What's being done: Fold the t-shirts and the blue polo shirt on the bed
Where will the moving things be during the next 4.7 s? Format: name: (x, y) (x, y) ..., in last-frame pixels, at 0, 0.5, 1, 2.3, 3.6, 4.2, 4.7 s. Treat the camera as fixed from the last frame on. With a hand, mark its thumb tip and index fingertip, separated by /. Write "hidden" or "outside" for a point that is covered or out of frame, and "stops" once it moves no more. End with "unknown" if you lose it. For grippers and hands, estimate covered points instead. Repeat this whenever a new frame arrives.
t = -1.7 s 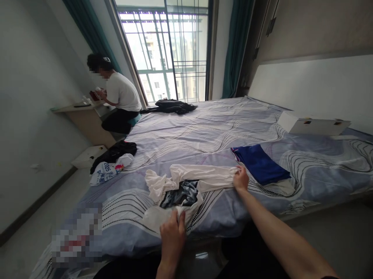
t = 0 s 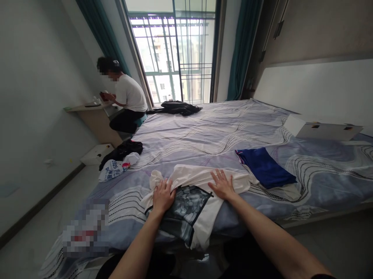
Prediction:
white t-shirt with dark graphic print: (188, 201) (194, 200) (204, 196) (206, 194) (201, 200) (213, 209) (223, 224)
left hand: (175, 188)/(172, 179) (178, 184)/(181, 177) (188, 195)/(186, 195) (185, 196)/(189, 190) unknown
right hand: (210, 181)/(212, 171) (187, 185)/(180, 174) (216, 168)/(215, 157) (208, 148)/(215, 151) (243, 162)/(248, 164) (226, 192)/(223, 189) (243, 193)/(245, 194)

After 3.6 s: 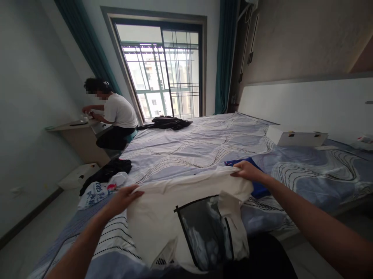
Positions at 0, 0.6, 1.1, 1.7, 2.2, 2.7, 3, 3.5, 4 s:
white t-shirt with dark graphic print: (192, 221) (207, 230) (213, 247) (196, 228) (189, 221) (193, 209) (191, 196) (191, 203) (191, 200)
right hand: (231, 176)/(236, 177) (219, 208)/(216, 206) (230, 209)/(233, 210) (222, 190)/(222, 191) (236, 182)/(234, 183) (217, 157)/(217, 160) (209, 146)/(211, 147) (199, 181)/(201, 173) (201, 200)/(202, 188)

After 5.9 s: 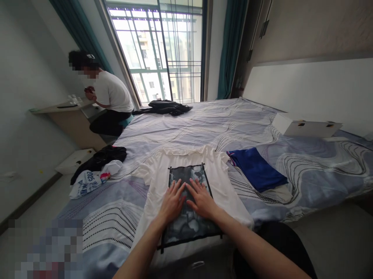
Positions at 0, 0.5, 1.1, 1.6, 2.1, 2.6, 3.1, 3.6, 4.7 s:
white t-shirt with dark graphic print: (188, 201) (189, 199) (190, 196) (191, 195) (192, 180) (190, 178) (190, 181) (189, 177) (188, 182)
left hand: (182, 197)/(183, 186) (176, 166)/(177, 160) (175, 146)/(173, 143) (165, 150)/(162, 150) (159, 134)/(156, 135) (166, 138)/(164, 134) (183, 142)/(182, 138) (169, 146)/(171, 142) (151, 217)/(142, 205)
right hand: (191, 201)/(190, 185) (196, 164)/(194, 157) (182, 152)/(181, 145) (206, 145)/(209, 145) (205, 129)/(208, 127) (197, 135)/(198, 131) (186, 141)/(186, 137) (201, 141)/(198, 139) (230, 198)/(235, 187)

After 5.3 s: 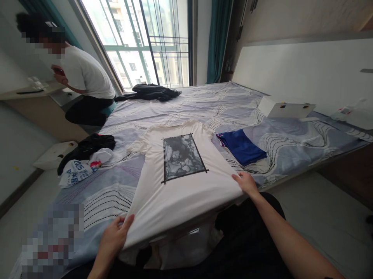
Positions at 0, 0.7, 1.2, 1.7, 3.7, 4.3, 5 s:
left hand: (132, 214)/(128, 224) (172, 163)/(173, 155) (171, 165)/(172, 156) (172, 165)/(172, 157) (127, 138)/(124, 139) (163, 140)/(160, 136) (159, 134)/(154, 132)
right hand: (233, 175)/(235, 179) (187, 163)/(186, 154) (204, 127)/(209, 131) unknown

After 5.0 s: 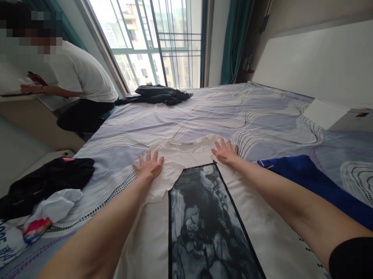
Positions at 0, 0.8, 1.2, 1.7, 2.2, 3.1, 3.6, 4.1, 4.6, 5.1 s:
white t-shirt with dark graphic print: (204, 217) (206, 224) (210, 257) outside (210, 260) (198, 237) outside outside outside outside
left hand: (163, 157)/(157, 151) (154, 142)/(151, 142) (142, 241)/(141, 238) outside (153, 196)/(151, 199) (143, 240)/(154, 219) outside outside outside outside/(163, 255)
right hand: (212, 149)/(215, 142) (215, 136)/(215, 135) (256, 207)/(249, 209) outside (242, 179)/(240, 179) (236, 214)/(223, 195) (305, 265)/(280, 256) (303, 259)/(283, 241) outside/(293, 251) (254, 268)/(246, 227)

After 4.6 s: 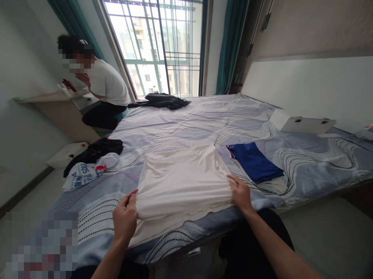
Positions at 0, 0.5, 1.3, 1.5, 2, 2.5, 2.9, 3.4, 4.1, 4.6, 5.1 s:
left hand: (136, 195)/(138, 191) (167, 182)/(168, 172) (175, 168)/(177, 159) (170, 163)/(170, 156) (162, 161)/(161, 155) (153, 209)/(154, 196) (154, 211)/(150, 199) (135, 212)/(131, 212) (138, 216)/(141, 219) (179, 171)/(179, 163) (156, 160)/(151, 154)
right hand: (231, 181)/(226, 176) (207, 180)/(207, 167) (179, 165)/(180, 155) (178, 161)/(179, 153) (193, 153)/(193, 147) (214, 181)/(214, 171) (220, 187)/(219, 176) (205, 197)/(204, 183) (234, 188)/(233, 189) (180, 174)/(182, 163) (206, 152)/(205, 145)

